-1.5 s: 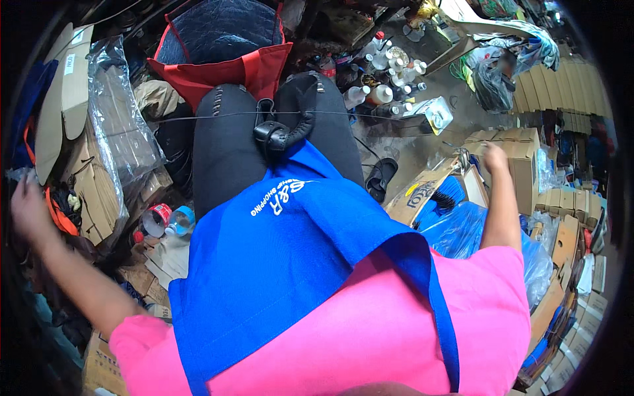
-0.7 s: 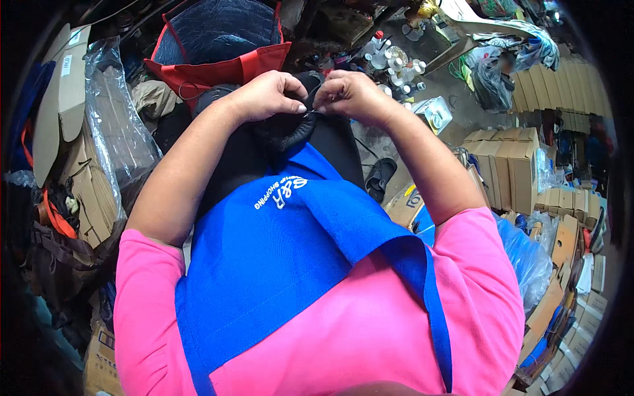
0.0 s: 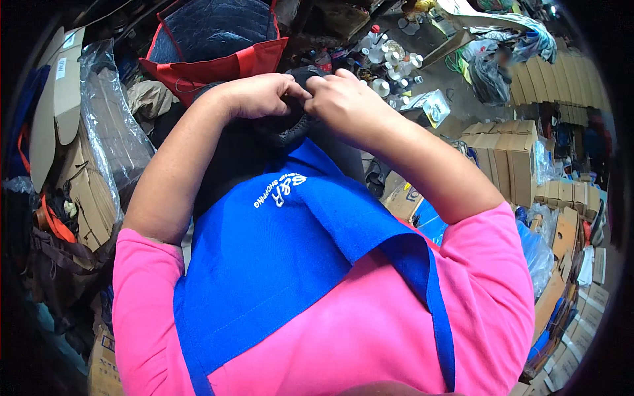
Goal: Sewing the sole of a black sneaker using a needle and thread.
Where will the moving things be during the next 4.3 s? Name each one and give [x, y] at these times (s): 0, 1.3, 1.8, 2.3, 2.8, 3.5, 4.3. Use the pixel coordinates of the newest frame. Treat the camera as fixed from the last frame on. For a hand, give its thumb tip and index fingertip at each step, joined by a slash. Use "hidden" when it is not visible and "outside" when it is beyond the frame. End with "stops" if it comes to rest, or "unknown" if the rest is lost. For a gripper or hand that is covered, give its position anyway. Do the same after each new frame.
long black thread: hidden [325, 106] [218, 101] [218, 101] [335, 98] [325, 110] [325, 109]
metal sewing needle: hidden hidden hidden hidden [325, 122] [321, 107] [313, 107]
left hand: [289, 111]/[307, 102] [207, 78]/[220, 72] [293, 141]/[290, 124] [304, 102]/[310, 83] [316, 105]/[310, 95] [303, 101]/[317, 96] [306, 104]/[319, 97]
right hand: [323, 112]/[313, 111] [374, 96]/[365, 94] [308, 94]/[325, 89] [311, 110]/[325, 108] [334, 132]/[357, 135] [345, 115]/[333, 106] [338, 111]/[324, 106]

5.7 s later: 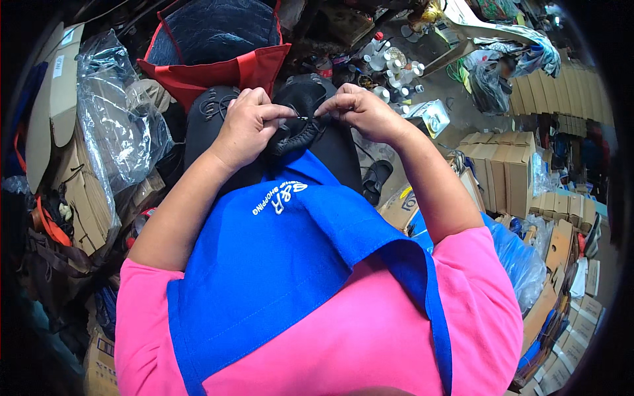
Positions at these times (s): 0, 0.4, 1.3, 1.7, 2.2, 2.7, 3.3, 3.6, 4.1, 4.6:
long black thread: [317, 123] [318, 125] [319, 129] [324, 123] [317, 116] [315, 109] [319, 114] [322, 120] [325, 110] hidden
metal sewing needle: [312, 118] [311, 118] [302, 119] [296, 118] [265, 114] [230, 112] hidden hidden hidden hidden
metal sewing needle: [299, 118] [299, 116] [308, 118] [323, 115] [342, 97] [363, 79] hidden hidden hidden [317, 112]
left hand: [278, 121]/[290, 115] [282, 123]/[293, 117] [290, 120]/[287, 115] [289, 120]/[289, 114] [289, 119]/[288, 115] [216, 125]/[216, 122] [42, 170]/[40, 165] [244, 126]/[255, 103] [226, 101]/[227, 79] [307, 114]/[306, 107]
right hand: [336, 118]/[318, 114] [335, 119]/[317, 114] [316, 120]/[320, 115] [336, 130]/[338, 124] [335, 111]/[335, 105] [368, 86]/[365, 87] [469, 146]/[469, 140] [351, 126]/[345, 104] [353, 108]/[342, 97] [327, 113]/[325, 107]

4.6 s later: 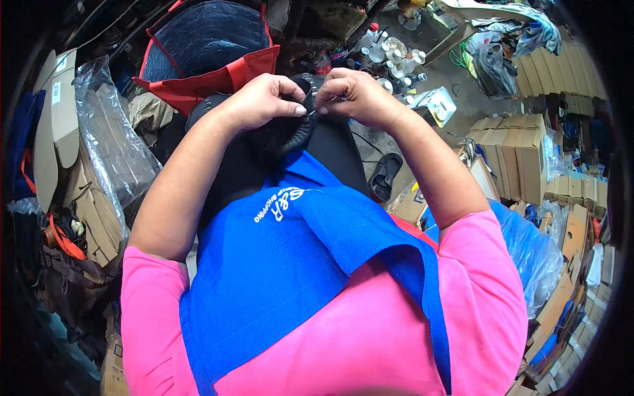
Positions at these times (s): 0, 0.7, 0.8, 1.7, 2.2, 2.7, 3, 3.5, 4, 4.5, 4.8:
long black thread: hidden hidden hidden [316, 110] [312, 116] [323, 131] [324, 130] [324, 127] [322, 130] [324, 129] [332, 132]
metal sewing needle: [313, 111] hidden hidden hidden hidden hidden hidden [319, 131] [312, 117] stops
left hand: [303, 114]/[301, 107] [290, 119]/[305, 110] [289, 118]/[304, 108] [237, 65]/[259, 79] [177, 115]/[175, 84] [281, 156]/[284, 137] [294, 107]/[297, 95] [309, 110]/[304, 106] [293, 113]/[308, 107] [295, 113]/[310, 107] [297, 117]/[313, 107]
right hand: [323, 111]/[320, 105] [320, 120]/[315, 117] [318, 118]/[313, 115] [370, 69]/[363, 88] [372, 104]/[372, 78] [300, 111]/[314, 115] [299, 112]/[316, 94] [336, 141]/[347, 143] [333, 123]/[323, 117] [326, 117]/[316, 111] [327, 121]/[316, 115]

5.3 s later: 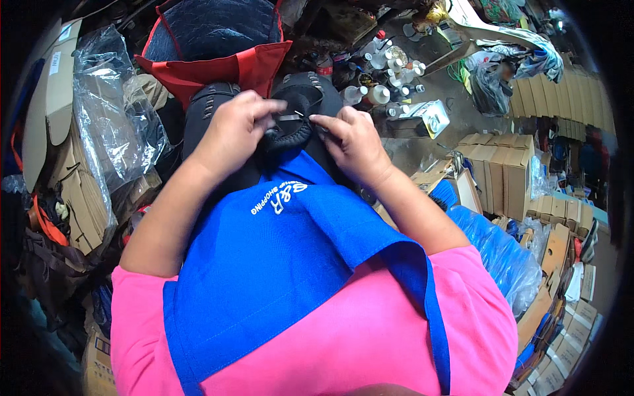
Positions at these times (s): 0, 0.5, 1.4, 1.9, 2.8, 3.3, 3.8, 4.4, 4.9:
long black thread: [315, 127] [318, 129] [319, 127] [319, 129] [315, 123] [313, 120] [317, 121] [315, 114] [313, 106]
metal sewing needle: [287, 117] [292, 116] [294, 117] [296, 118] [309, 118] [320, 109] hidden hidden hidden
metal sewing needle: [306, 118] [306, 118] [304, 118] [307, 118] [296, 118] [290, 118] hidden hidden [208, 97]
left hand: [265, 120]/[283, 107] [273, 122]/[283, 114] [282, 123]/[289, 114] [272, 128]/[287, 118] [296, 126]/[296, 116] [282, 121]/[282, 116] [290, 117]/[289, 112] [287, 118]/[287, 115] [189, 100]/[193, 96]
right hand: [326, 135]/[315, 118] [331, 120]/[314, 114] [329, 119]/[313, 115] [326, 126]/[313, 115] [315, 122]/[312, 117] [326, 126]/[329, 116] [329, 127]/[328, 120] [319, 119]/[316, 113] [375, 45]/[367, 46]

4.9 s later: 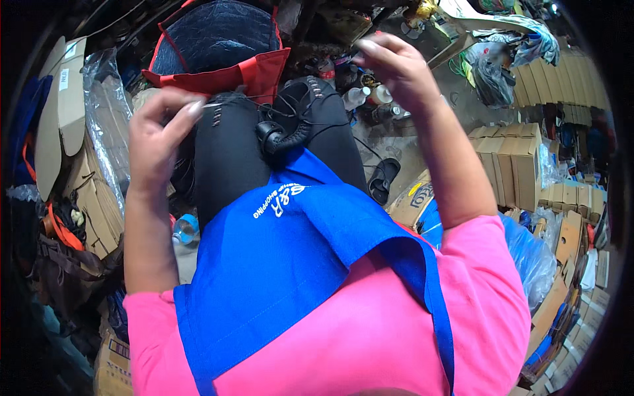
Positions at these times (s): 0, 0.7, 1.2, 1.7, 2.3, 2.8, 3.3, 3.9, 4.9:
black sneaker: [285, 129] [285, 129] [293, 126] [293, 128] [291, 128] [289, 126] [289, 126] [297, 124] [296, 130]
long black thread: [312, 107] [326, 115] [331, 116] hidden hidden [310, 114] [316, 113] [215, 113] [330, 125]
metal sewing needle: hidden hidden [316, 110] [313, 118] hidden hidden hidden hidden [334, 132]
left hand: [195, 109]/[198, 105] [45, 180]/[42, 176] [303, 114]/[303, 105] [300, 117]/[309, 110] [296, 115]/[310, 102] [267, 120]/[268, 108] [246, 75]/[244, 102] [292, 152]/[291, 130] [312, 114]/[308, 109]
right hand: [365, 43]/[359, 45] [467, 144]/[464, 135] [332, 104]/[325, 99] [331, 123]/[322, 116] [319, 120]/[320, 118] [323, 115]/[328, 105] [377, 76]/[376, 99] [299, 105]/[304, 89] [341, 142]/[352, 146]

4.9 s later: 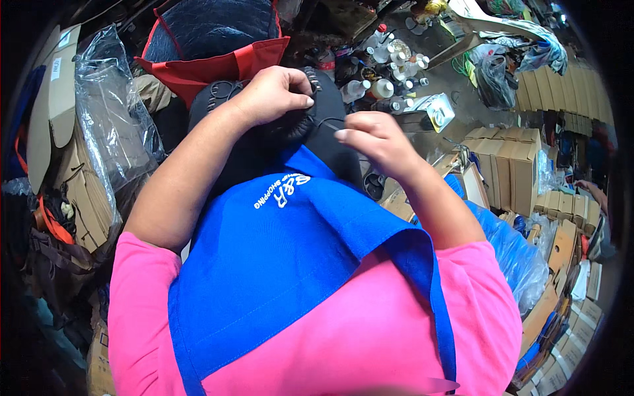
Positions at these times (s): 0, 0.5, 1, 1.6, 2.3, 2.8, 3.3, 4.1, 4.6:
long black thread: [329, 120] [321, 123] [321, 121] [319, 120] [317, 119] [317, 117] [317, 120] [312, 113] [325, 115]
metal sewing needle: [332, 127] [313, 113] [307, 110] [307, 110] [306, 111] [307, 109] [307, 111] [291, 109] hidden
metal sewing needle: hidden hidden hidden hidden [292, 111] [293, 109] [298, 111] [307, 105] [327, 103]
left hand: [310, 106]/[306, 102] [294, 107]/[310, 101] [300, 106]/[311, 101] [280, 91]/[299, 78] [268, 116]/[282, 106] [268, 116]/[282, 106] [283, 123]/[291, 113] [284, 112]/[277, 108] [288, 111]/[289, 107]
right hand: [339, 138]/[350, 142] [339, 124]/[324, 113] [331, 120]/[317, 108] [317, 120]/[311, 109] [328, 114]/[312, 109] [330, 112]/[313, 107] [325, 117]/[310, 110] [316, 104]/[322, 103] [354, 108]/[359, 110]

